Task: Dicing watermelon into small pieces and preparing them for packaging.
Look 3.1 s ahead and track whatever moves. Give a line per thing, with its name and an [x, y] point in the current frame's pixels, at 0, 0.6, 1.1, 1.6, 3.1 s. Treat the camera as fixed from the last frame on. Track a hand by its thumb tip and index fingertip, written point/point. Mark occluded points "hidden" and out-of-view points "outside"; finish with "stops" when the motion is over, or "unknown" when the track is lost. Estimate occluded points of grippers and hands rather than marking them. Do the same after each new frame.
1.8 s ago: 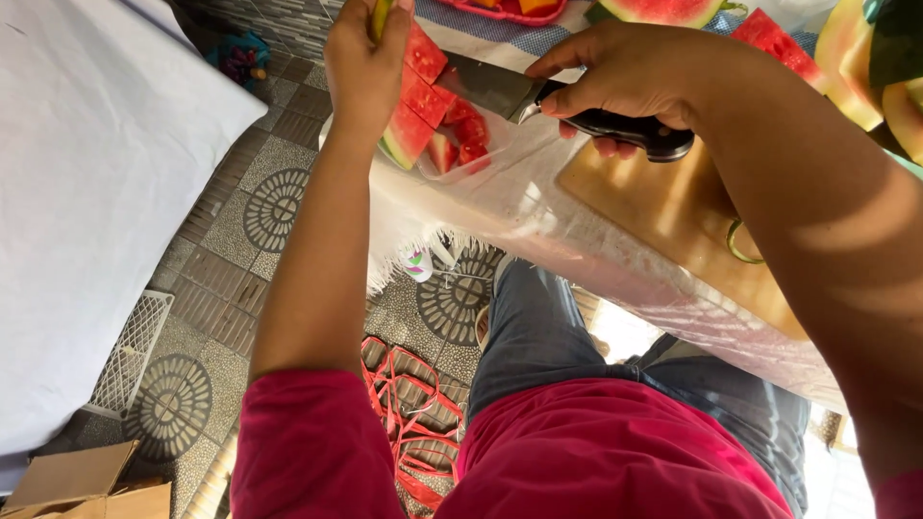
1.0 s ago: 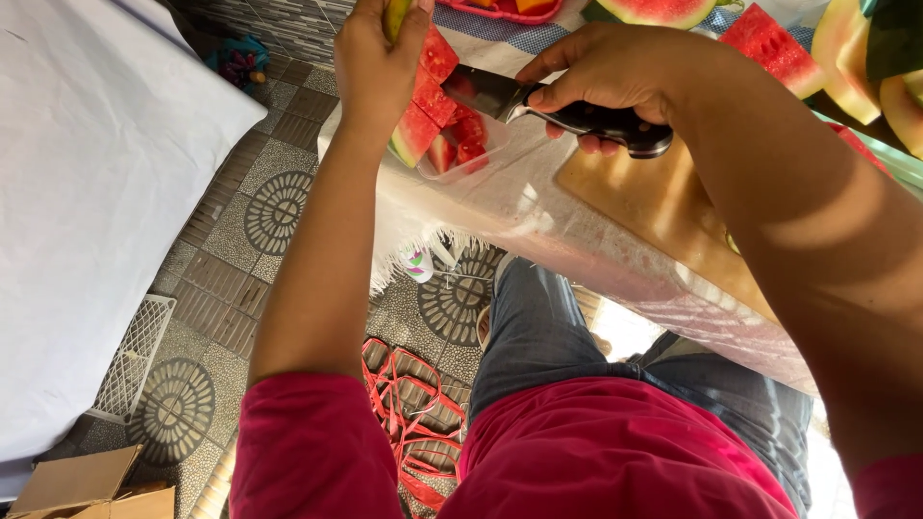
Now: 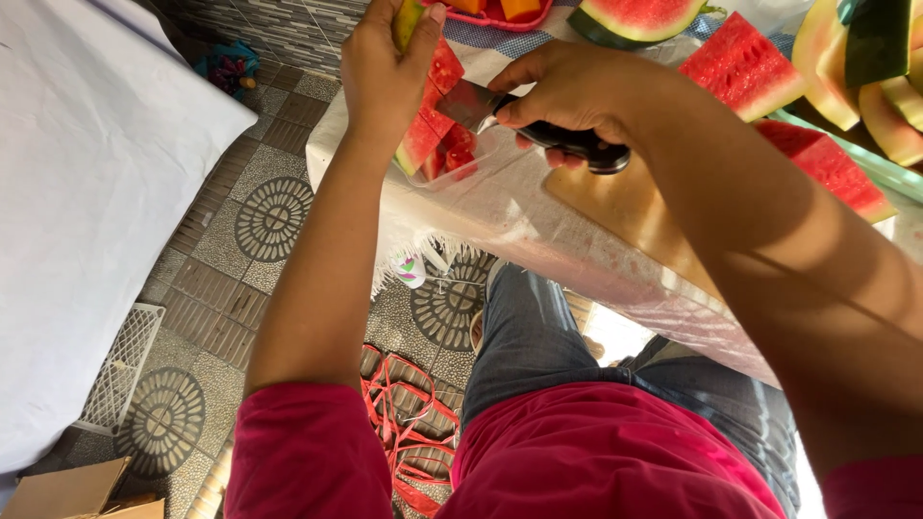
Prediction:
black-handled kitchen knife: [499, 110] [476, 129] [460, 128] [465, 119] [752, 242]
partly cut watermelon slice: [434, 87] [433, 79] [439, 74] [418, 52] [627, 184]
left hand: [440, 9]/[429, 16] [437, 8]/[422, 33] [438, 1]/[407, 45] outside/[400, 14] [578, 192]/[574, 154]
right hand: [497, 118]/[487, 96] [475, 129]/[458, 124] [458, 130]/[443, 124] [464, 120]/[454, 108] outside

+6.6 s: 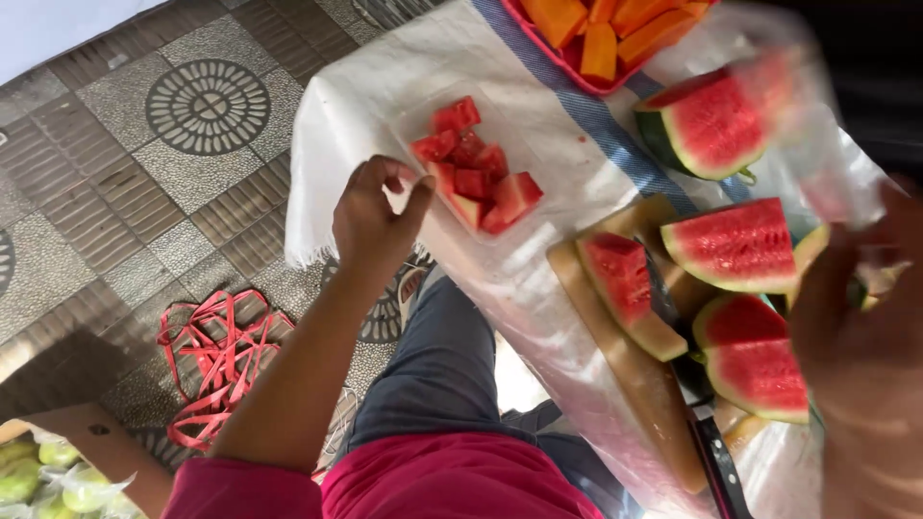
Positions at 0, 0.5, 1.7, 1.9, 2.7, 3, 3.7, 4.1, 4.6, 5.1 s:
clear plastic container: [473, 167] [473, 167] [468, 173] [470, 170] [452, 156] [453, 161] [456, 152] [459, 152] [457, 148] [446, 153]
clear plastic lid: [800, 123] [725, 148] [720, 176] [703, 176] [455, 143] [455, 151] [458, 143] [462, 143] [462, 139] [452, 144]
left hand: [428, 180]/[410, 183] [500, 230]/[480, 185] [405, 132]/[419, 99] [408, 138]/[418, 118] [396, 121]/[394, 112] [397, 124]/[395, 119] [410, 106]/[412, 103] [470, 82]/[477, 82] [479, 79]/[472, 84] [470, 70]/[434, 75]
right hand: [858, 230]/[886, 181] [787, 234]/[808, 192] [779, 252]/[800, 220] [767, 244]/[776, 214] [415, 205]/[436, 156] [429, 208]/[479, 138] [424, 198]/[475, 133] [427, 199]/[479, 133] [445, 204]/[475, 118] [429, 203]/[459, 113]

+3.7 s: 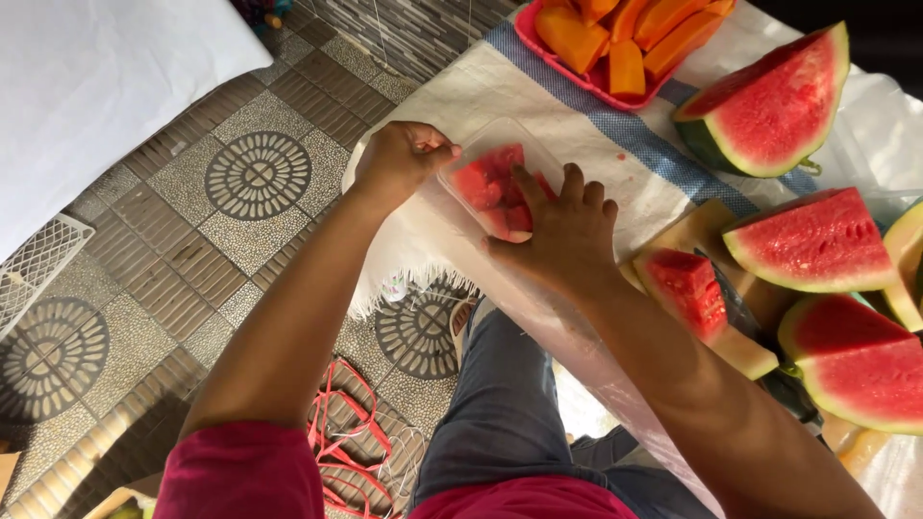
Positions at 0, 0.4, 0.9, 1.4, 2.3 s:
left hand: [454, 156]/[454, 152] [507, 122]/[513, 120] [515, 117]/[509, 124] [505, 111]/[473, 123] [488, 127]/[450, 146]
right hand: [481, 243]/[521, 170] [483, 243]/[525, 170] [502, 245]/[519, 157] [486, 248]/[502, 155] [490, 258]/[529, 155]

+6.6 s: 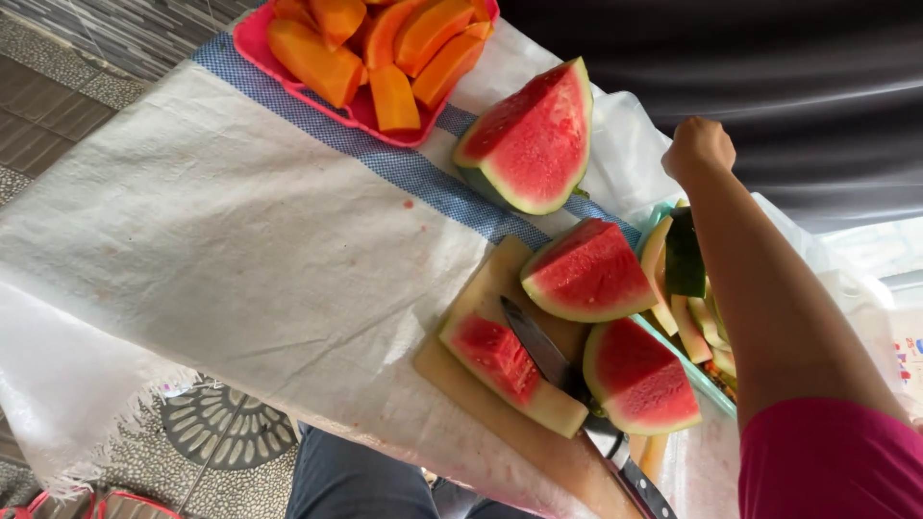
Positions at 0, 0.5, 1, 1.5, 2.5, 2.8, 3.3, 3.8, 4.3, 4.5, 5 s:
black-handled kitchen knife: [594, 422] [594, 422] [594, 422] [594, 422] [590, 443] [617, 483] outside [637, 422] [494, 387] [488, 396] [447, 433]
partly cut watermelon slice: [509, 369] [509, 369] [509, 369] [509, 369] [486, 342] [496, 356] [544, 372] [469, 324] [317, 313] [300, 301] [268, 340]
clear plastic container: [632, 144] [646, 151] [689, 63] [316, 388] stops
right hand: [674, 164]/[686, 159] [695, 157]/[689, 158] [741, 104]/[731, 88] [430, 328]/[430, 277] outside/[640, 509] outside outside outside outside/[571, 447] outside/[562, 454] outside/[499, 469]

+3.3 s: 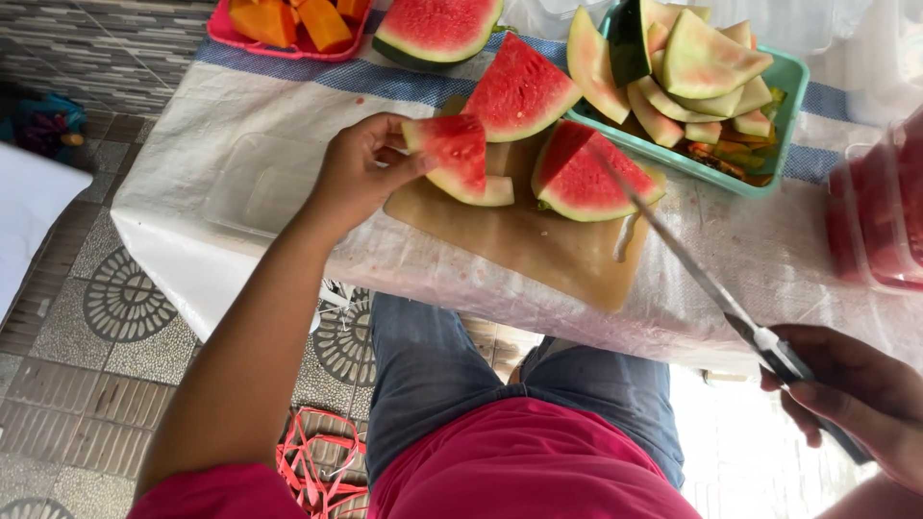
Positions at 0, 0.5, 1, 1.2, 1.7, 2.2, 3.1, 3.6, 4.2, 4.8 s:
black-handled kitchen knife: [721, 300] [531, 162] [399, 167] [395, 174] [365, 202] [346, 218] [322, 221] [312, 220] [304, 223] [294, 178]
partly cut watermelon slice: [456, 156] [313, 93] [247, 134] [243, 136] [230, 162] [224, 163] [220, 156] [232, 158] [219, 158] [192, 155]
left hand: [433, 164]/[427, 141] [281, 57]/[257, 58] [239, 117]/[209, 95] [238, 119]/[204, 104] [237, 144]/[204, 127] [232, 147]/[201, 122] [222, 140]/[191, 118] [232, 143]/[204, 117] [210, 140]/[177, 107] [158, 127]/[124, 114]
right hand: [789, 396]/[763, 337] [589, 262]/[566, 220] [448, 220]/[413, 159] [439, 227]/[406, 164] [384, 251]/[349, 175] [361, 265]/[329, 196] [335, 268]/[307, 204] [324, 257]/[295, 201] [319, 260]/[293, 201] [341, 245]/[295, 173]

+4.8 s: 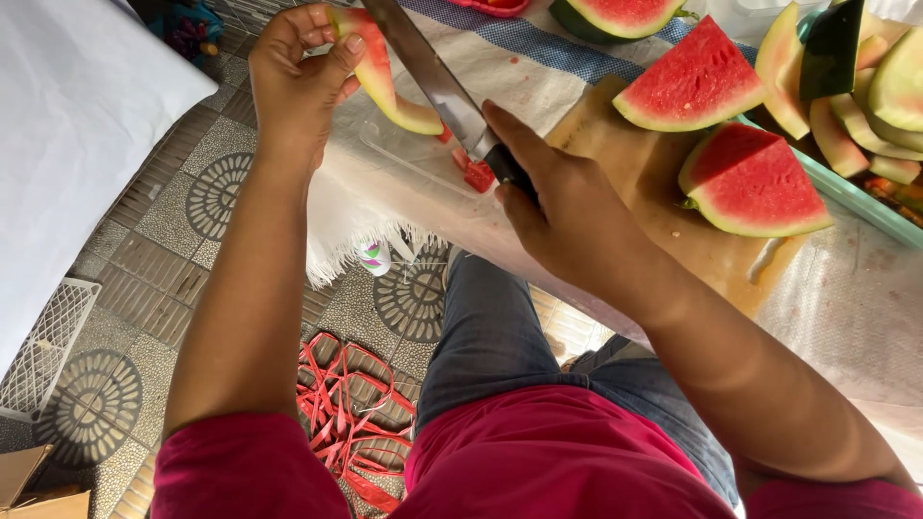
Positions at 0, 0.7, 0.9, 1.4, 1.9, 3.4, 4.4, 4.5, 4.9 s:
black-handled kitchen knife: [461, 115] [464, 132] [464, 135] [451, 128] [444, 142] [460, 129] [500, 123] [509, 130] [520, 151]
partly cut watermelon slice: [376, 72] [389, 85] [400, 96] [405, 94] [385, 96] [435, 88] [369, 57] [377, 72] [372, 93]
left hand: [360, 38]/[334, 20] [391, 50]/[367, 21] [411, 67]/[384, 30] [415, 68]/[386, 31] [399, 60]/[369, 28] [430, 132]/[408, 95] [357, 69]/[344, 22] [355, 68]/[364, 38] [350, 78]/[374, 75]
right hand: [508, 187]/[490, 106] [513, 202]/[490, 122] [501, 180]/[478, 110] [483, 179]/[466, 111] [479, 190]/[457, 114] [475, 161]/[472, 104] [547, 184]/[533, 113] [568, 195]/[549, 129] [589, 208]/[559, 154]

